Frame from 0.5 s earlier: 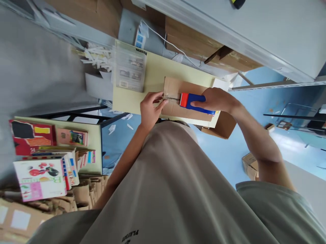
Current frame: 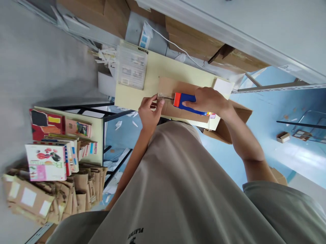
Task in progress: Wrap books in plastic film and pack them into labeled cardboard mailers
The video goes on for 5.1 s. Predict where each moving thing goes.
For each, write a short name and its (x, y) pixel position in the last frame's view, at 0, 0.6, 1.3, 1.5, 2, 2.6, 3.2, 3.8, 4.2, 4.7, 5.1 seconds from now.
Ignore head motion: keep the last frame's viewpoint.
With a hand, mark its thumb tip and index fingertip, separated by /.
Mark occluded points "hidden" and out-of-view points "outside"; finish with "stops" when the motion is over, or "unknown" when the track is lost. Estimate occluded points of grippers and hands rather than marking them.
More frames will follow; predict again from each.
orange and blue tape dispenser: (188, 103) (210, 110) (214, 111) (211, 108) (234, 87) outside (278, 8) stops
small cardboard box with white stickers: (182, 99) (174, 97) (167, 97) (168, 97) (185, 101) (185, 101) (174, 97) (174, 96) (175, 97) (175, 87) (170, 92)
left hand: (162, 97)/(158, 95) (148, 88)/(148, 91) (143, 86)/(144, 90) (144, 85)/(144, 91) (202, 75)/(203, 59) (281, 61)/(297, 21) (151, 91)/(146, 90) (148, 92)/(148, 92) (144, 91)/(147, 92) (146, 107)/(149, 106) (146, 78)/(145, 81)
right hand: (181, 104)/(192, 102) (204, 110)/(216, 116) (211, 113)/(218, 115) (205, 111)/(209, 114) (230, 94)/(237, 93) (277, 4)/outside (188, 103)/(200, 99) (194, 100)/(197, 99) (198, 103)/(196, 100) (187, 115)/(186, 112) (195, 97)/(194, 95)

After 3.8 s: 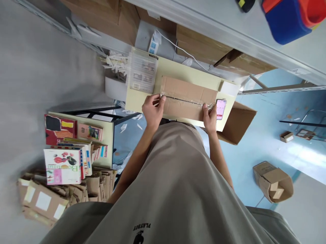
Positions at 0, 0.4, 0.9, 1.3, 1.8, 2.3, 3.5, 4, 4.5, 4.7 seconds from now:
small cardboard box with white stickers: (187, 100) (189, 100) (185, 90) (180, 95) (193, 84) (189, 86) (206, 93) stops
plastic-wrapped books: (143, 72) (143, 72) (143, 72) (143, 72) (143, 72) (143, 72) (141, 72) (136, 72) (151, 65) (190, 64)
left hand: (163, 96)/(162, 96) (160, 95)/(162, 96) (158, 110)/(160, 109) (158, 83)/(157, 85) (155, 80)/(160, 87) (156, 79)/(154, 83) (137, 78)/(133, 74) (134, 71)/(135, 74) (123, 62)/(135, 75) (165, 67)/(162, 66)
right hand: (207, 103)/(208, 101) (212, 105)/(207, 102) (197, 117)/(195, 114) (205, 99)/(203, 97) (226, 102)/(212, 101) (223, 101)/(212, 106) (145, 79)/(151, 81) (140, 77)/(145, 76) (157, 85)/(168, 86) (192, 90)/(194, 89)

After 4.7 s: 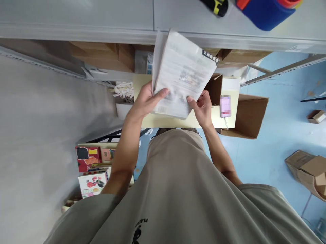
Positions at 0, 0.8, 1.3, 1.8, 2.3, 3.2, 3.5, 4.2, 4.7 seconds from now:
small cardboard box with white stickers: (212, 88) (191, 91) (191, 94) (188, 93) (189, 92) (190, 94) stops
plastic-wrapped books: (182, 75) (197, 96) (192, 99) (189, 98) hidden hidden hidden hidden hidden
left hand: (162, 83)/(159, 82) (189, 98)/(189, 93) (181, 104)/(185, 97) (179, 111)/(166, 89) (178, 95)/(166, 74) (174, 97)/(171, 93) (171, 93)/(170, 93) stops
right hand: (190, 97)/(193, 94) (206, 101)/(213, 87) (208, 101)/(216, 85) (205, 112)/(212, 95) (205, 96)/(214, 85) (210, 93)/(206, 93) (211, 95)/(207, 93) stops

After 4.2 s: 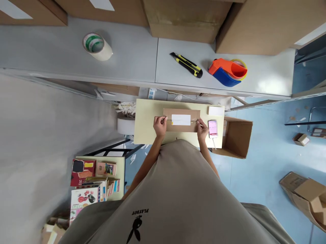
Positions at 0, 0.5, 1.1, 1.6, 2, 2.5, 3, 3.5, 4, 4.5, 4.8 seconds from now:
orange and blue tape dispenser: (228, 71) (228, 71) (228, 71) (228, 71) (228, 71) (223, 80) (189, 129) (171, 141) (169, 140) (165, 131) (165, 130)
small cardboard box with white stickers: (181, 120) (181, 120) (181, 123) (182, 126) (181, 126) (181, 126) (181, 126) (181, 126) (181, 126) (176, 125) (178, 124)
left hand: (165, 117)/(165, 119) (165, 117)/(164, 118) (163, 119)/(164, 121) (164, 123)/(164, 125) (175, 112)/(172, 109) (211, 114)/(209, 106) (185, 140)/(185, 137) (161, 136)/(165, 133) (158, 134)/(160, 137) (163, 123)/(163, 127) (166, 123)/(165, 128)
right hand: (198, 121)/(197, 120) (198, 121)/(197, 120) (199, 123)/(198, 124) (200, 126)/(199, 128) (210, 112)/(210, 109) (220, 89)/(218, 86) (186, 135)/(186, 131) (171, 149)/(177, 140) (162, 144)/(177, 144) (160, 133)/(174, 135) (160, 131)/(173, 133)

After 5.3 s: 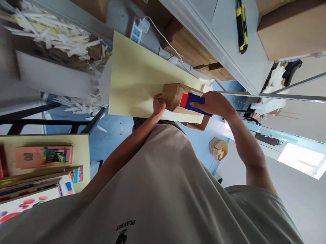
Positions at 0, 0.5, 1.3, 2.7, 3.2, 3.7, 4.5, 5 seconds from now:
orange and blue tape dispenser: (194, 103) (191, 106) (196, 105) (225, 110) (205, 107) (208, 107) (260, 62) (260, 68)
left hand: (168, 98)/(164, 94) (177, 111)/(181, 94) (172, 105)/(176, 96) (168, 96)/(168, 95) (164, 94)/(160, 92) (171, 91)/(165, 88) (227, 90)/(236, 78) (176, 101)/(168, 95)
right hand: (191, 104)/(202, 107) (187, 105)/(197, 106) (190, 105)/(198, 103) (219, 109)/(224, 112) (202, 108)/(203, 107) (202, 109)/(204, 108) (253, 65)/(257, 56) (195, 103)/(197, 99)

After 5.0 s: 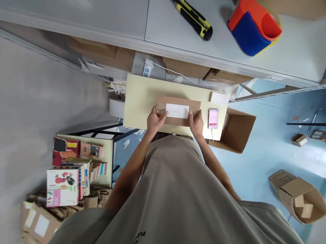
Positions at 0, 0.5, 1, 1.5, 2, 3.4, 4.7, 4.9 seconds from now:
white label with yellow tab: (220, 98) (220, 98) (220, 98) (220, 98) (220, 98) (222, 97) (248, 112) (243, 112)
left hand: (166, 112)/(159, 108) (157, 111)/(157, 111) (153, 121)/(155, 115) (150, 111)/(150, 107) (204, 109)/(203, 105) (217, 108)/(221, 100) (225, 103)/(227, 96) (222, 109)/(223, 103)

